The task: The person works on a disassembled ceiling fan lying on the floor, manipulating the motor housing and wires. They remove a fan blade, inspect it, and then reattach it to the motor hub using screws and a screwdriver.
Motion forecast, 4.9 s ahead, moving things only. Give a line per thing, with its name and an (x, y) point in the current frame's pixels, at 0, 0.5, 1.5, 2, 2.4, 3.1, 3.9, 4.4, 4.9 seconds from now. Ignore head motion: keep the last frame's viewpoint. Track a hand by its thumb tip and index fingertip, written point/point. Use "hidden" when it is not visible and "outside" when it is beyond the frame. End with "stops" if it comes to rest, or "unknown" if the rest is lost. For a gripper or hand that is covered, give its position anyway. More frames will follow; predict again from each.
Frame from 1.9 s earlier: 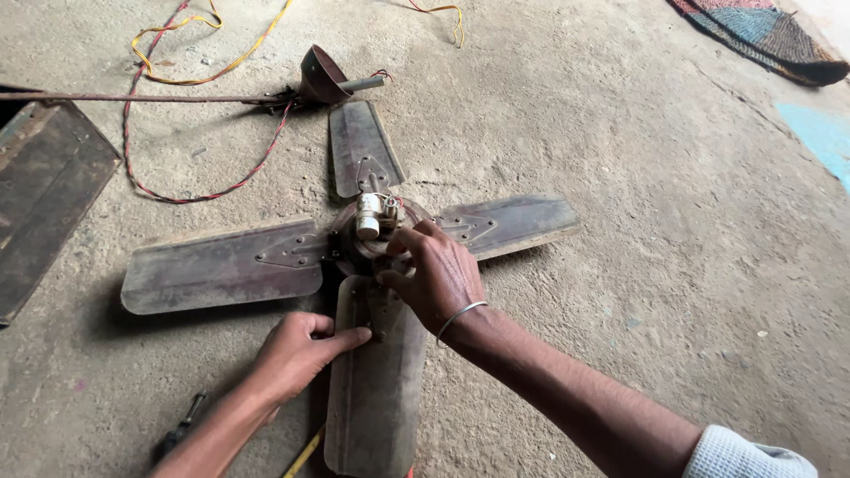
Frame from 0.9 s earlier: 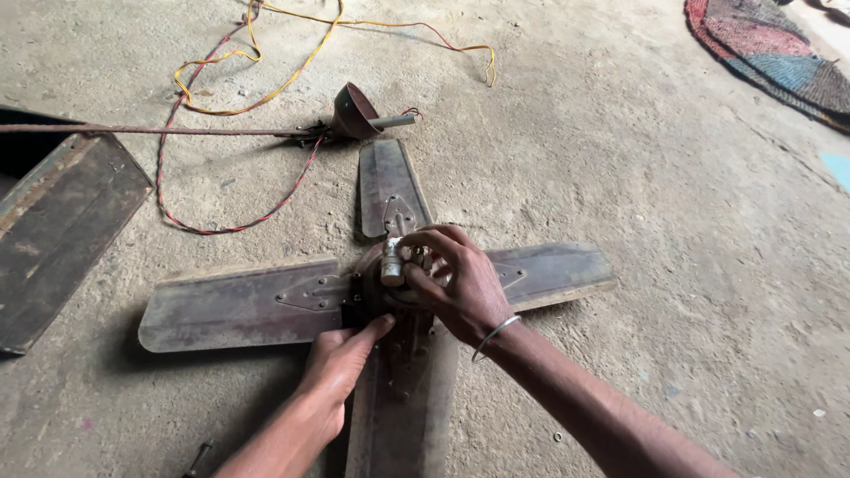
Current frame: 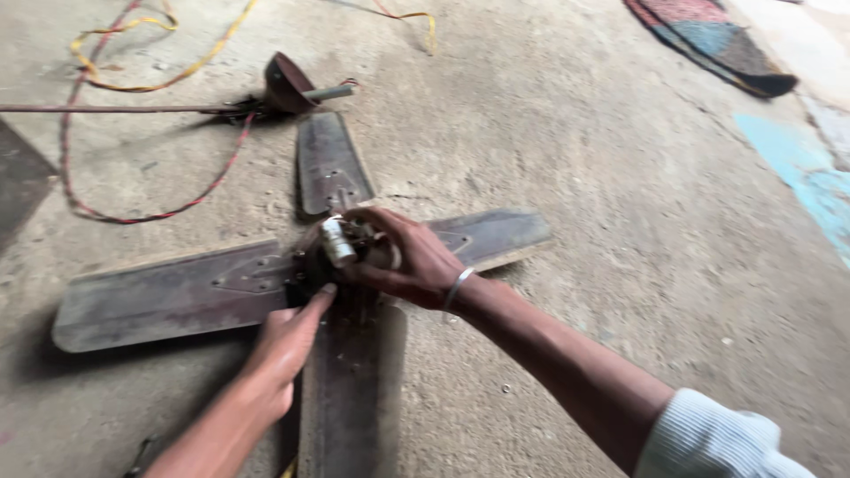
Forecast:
detached metal fan blade: (352, 396) (360, 397) (353, 444) (376, 461) (396, 464) (381, 462) outside stops
left hand: (327, 290)/(338, 318) (325, 304)/(314, 347) (308, 339)/(276, 392) (312, 344)/(280, 394) (339, 366)/(309, 407) (335, 377)/(282, 418) (365, 340)/(368, 328) (325, 333)/(327, 319) (332, 296)/(359, 310)
right hand: (353, 272)/(349, 213) (348, 278)/(355, 231) (377, 329)/(385, 300) (373, 341)/(386, 320) (372, 348)/(386, 340) (368, 360)/(399, 351) (385, 319)/(354, 333) (378, 320)/(369, 326) (361, 296)/(364, 301)

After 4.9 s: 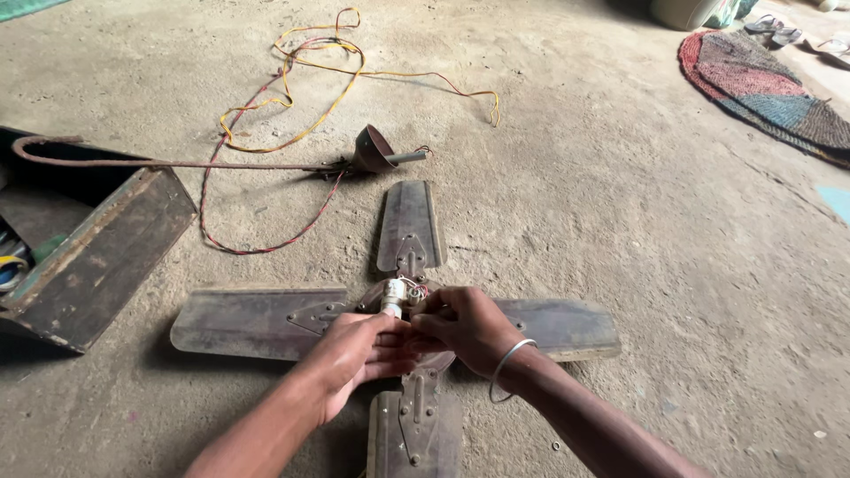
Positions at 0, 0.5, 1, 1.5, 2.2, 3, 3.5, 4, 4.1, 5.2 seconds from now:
detached metal fan blade: (416, 441) (416, 441) (408, 458) outside outside outside outside outside outside outside
small blade screw: (409, 320) (378, 324) (398, 346) (395, 360) (401, 365) (410, 367) (412, 363) (417, 357) stops
left hand: (391, 319)/(412, 334) (385, 319)/(403, 325) (401, 379)/(369, 406) (401, 387)/(400, 391) (381, 379)/(384, 399) (381, 381)/(359, 414) (380, 373)/(366, 406) (383, 377)/(386, 399) (384, 375)/(388, 399) (390, 373)/(388, 403)
right hand: (415, 321)/(417, 326) (392, 329)/(392, 320) (409, 349)/(403, 336) (407, 363)/(400, 346) (413, 369)/(406, 352) (417, 366)/(411, 358) (420, 363)/(411, 361) (426, 358)/(426, 365) (434, 361)/(429, 363) (425, 358)/(423, 362)

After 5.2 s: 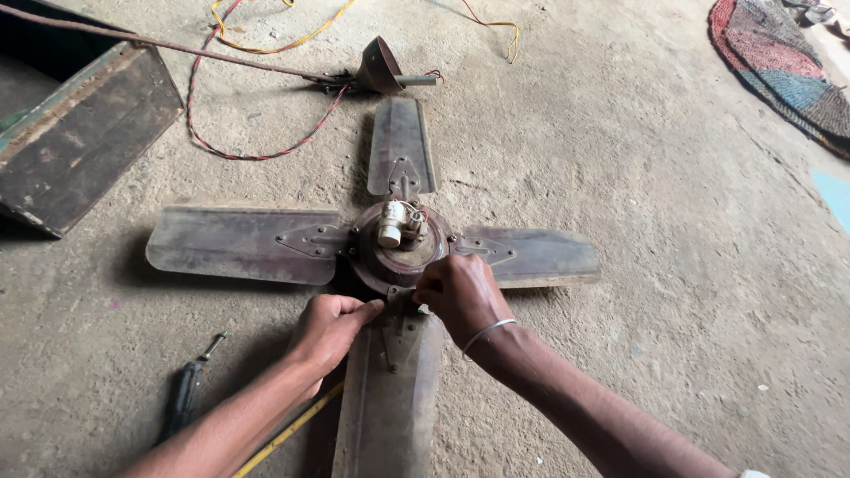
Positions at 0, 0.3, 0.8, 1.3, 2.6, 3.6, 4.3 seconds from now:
right hand: (420, 291)/(418, 294) (410, 288)/(432, 291) (413, 287)/(435, 295) (416, 285)/(438, 285) (413, 291)/(416, 280) (414, 289)/(434, 286) (417, 285)/(422, 290)

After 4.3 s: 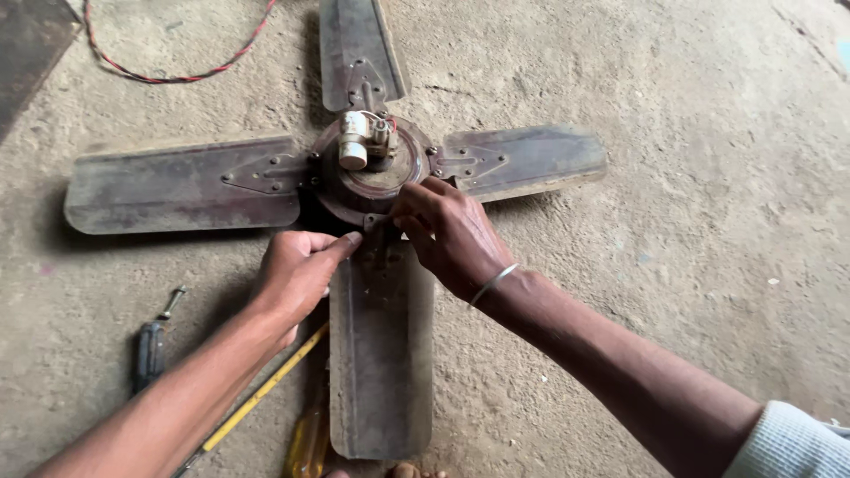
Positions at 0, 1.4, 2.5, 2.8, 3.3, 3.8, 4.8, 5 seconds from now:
left hand: (356, 235)/(340, 272) (358, 232)/(336, 271) (365, 236)/(341, 276) (363, 234)/(342, 273) (360, 238)/(360, 264) (362, 232)/(334, 268) (360, 235)/(340, 270) (359, 235)/(344, 270)

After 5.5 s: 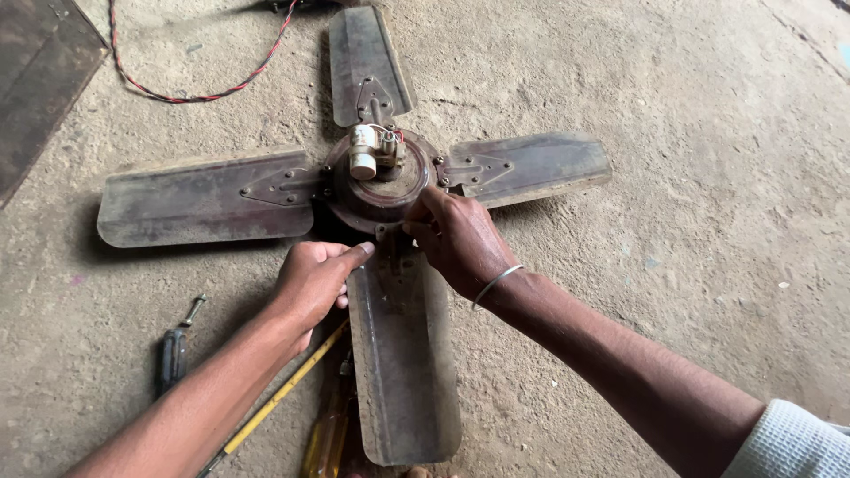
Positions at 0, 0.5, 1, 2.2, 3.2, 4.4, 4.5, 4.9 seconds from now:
left hand: (369, 250)/(352, 282) (367, 249)/(351, 281) (324, 245)/(333, 248) (355, 226)/(375, 230) (358, 227)/(373, 241) (364, 234)/(371, 230) (362, 232)/(370, 228) (366, 226)/(381, 237)
right hand: (410, 224)/(417, 225) (408, 223)/(417, 222) (409, 228)/(418, 221) (380, 238)/(374, 223) (383, 238)/(379, 229) (384, 242)/(386, 222) (385, 242)/(385, 227) (384, 242)/(386, 230)

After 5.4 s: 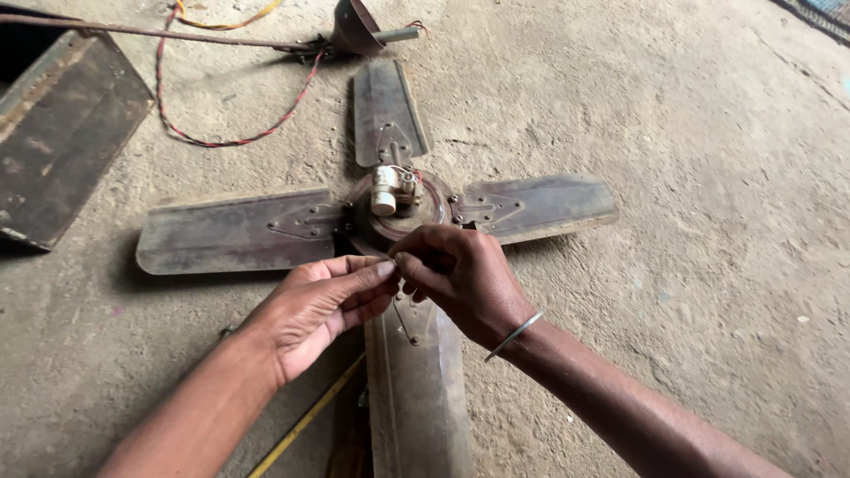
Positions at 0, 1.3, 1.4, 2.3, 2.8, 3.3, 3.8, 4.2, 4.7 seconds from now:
small blade screw: (396, 262) (395, 240) (397, 240) (446, 266) (526, 316) (522, 338) (526, 337) (512, 309) (449, 271)
small metal washer: hidden (549, 350) (549, 350) hidden hidden hidden (552, 339) (536, 304) (466, 272)
left hand: (383, 269)/(390, 266) (385, 233)/(393, 244) (389, 239)/(394, 246) (442, 267)/(438, 264) (524, 318)/(517, 314) (518, 345)/(514, 340) (519, 345)/(520, 343) (506, 311)/(506, 307) (443, 277)/(451, 261)
right hand: (399, 259)/(395, 255) (409, 238)/(398, 238) (406, 242)/(395, 240) (456, 262)/(448, 259) (545, 320)/(542, 306) (557, 347)/(543, 335) (554, 348)/(543, 346) (524, 309)/(526, 302) (455, 279)/(463, 269)

